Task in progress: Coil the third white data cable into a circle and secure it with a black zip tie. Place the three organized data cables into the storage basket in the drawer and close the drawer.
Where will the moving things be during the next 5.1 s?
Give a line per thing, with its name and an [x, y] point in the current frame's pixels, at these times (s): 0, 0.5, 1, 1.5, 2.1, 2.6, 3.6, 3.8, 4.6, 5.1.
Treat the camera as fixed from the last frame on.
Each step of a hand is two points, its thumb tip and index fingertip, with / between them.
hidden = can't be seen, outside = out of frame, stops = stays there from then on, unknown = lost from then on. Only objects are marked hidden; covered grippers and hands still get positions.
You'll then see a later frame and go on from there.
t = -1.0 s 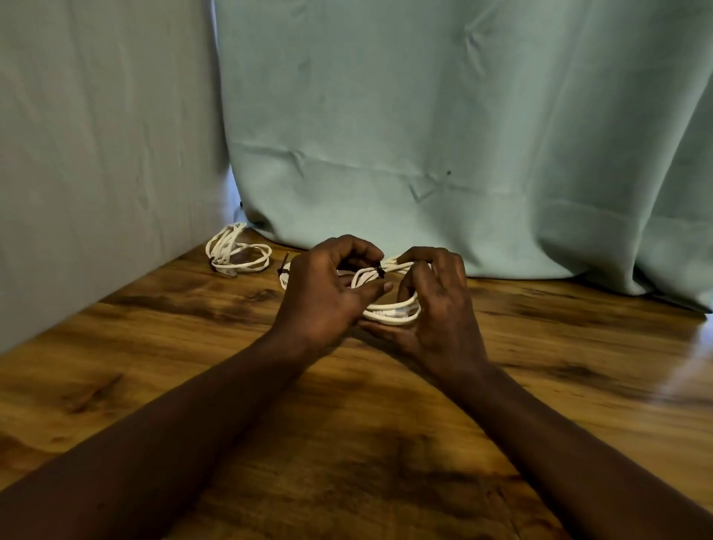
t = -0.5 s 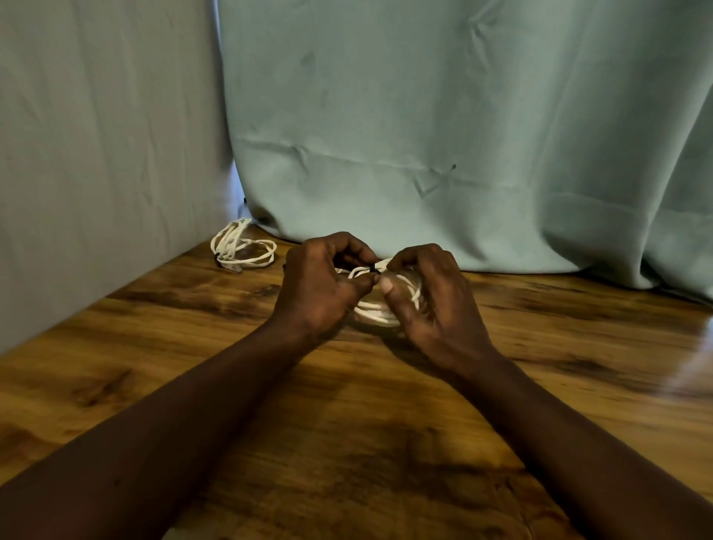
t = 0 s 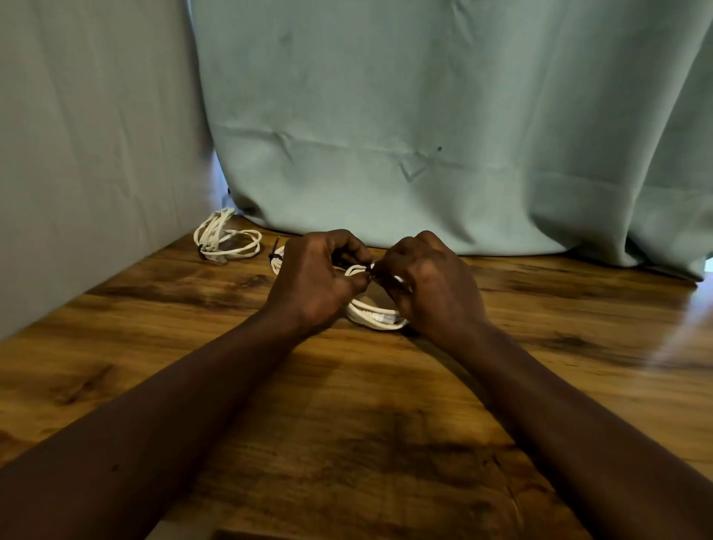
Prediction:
coiled white cable with black zip tie: [375, 297] [373, 301] [371, 301] [374, 296] [361, 289] [386, 290] hidden hidden hidden hidden
coiled white cable with black zip tie: [285, 258] [285, 258] [285, 258] [285, 258] [285, 258] [317, 238] hidden hidden hidden hidden
left hand: [367, 282]/[369, 262] [375, 285]/[371, 261] [366, 284]/[369, 266] [363, 275]/[356, 262] [317, 263]/[311, 215] [324, 247]/[327, 240] unknown
right hand: [378, 280]/[377, 270] [388, 270]/[380, 263] [378, 278]/[374, 275] [387, 265]/[381, 264] [346, 295]/[360, 261] [392, 302]/[398, 284] unknown

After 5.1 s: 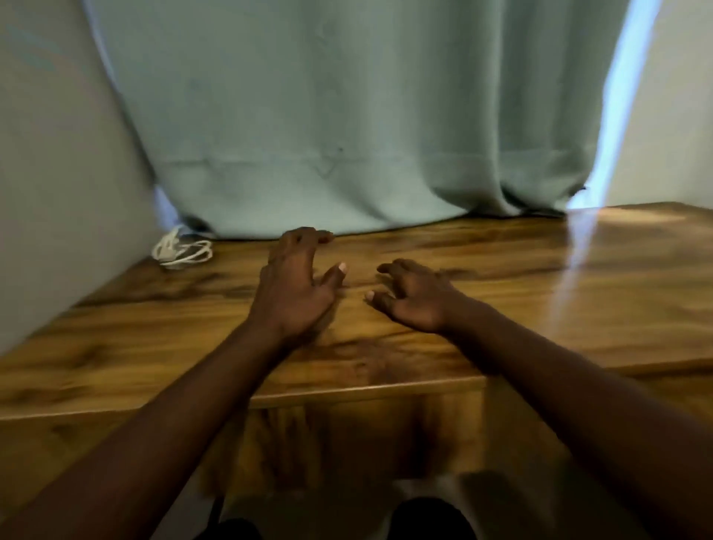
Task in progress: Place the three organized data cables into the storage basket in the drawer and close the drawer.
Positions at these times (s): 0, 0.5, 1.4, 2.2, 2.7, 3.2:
loosely coiled white cable with black tie: [182, 248] [183, 251] [598, 313] hidden outside outside
left hand: [344, 264]/[332, 234] [216, 255]/[178, 225] [611, 302]/[632, 309] unknown
right hand: [365, 292]/[378, 267] [342, 284]/[352, 266] [689, 431]/[651, 385] unknown

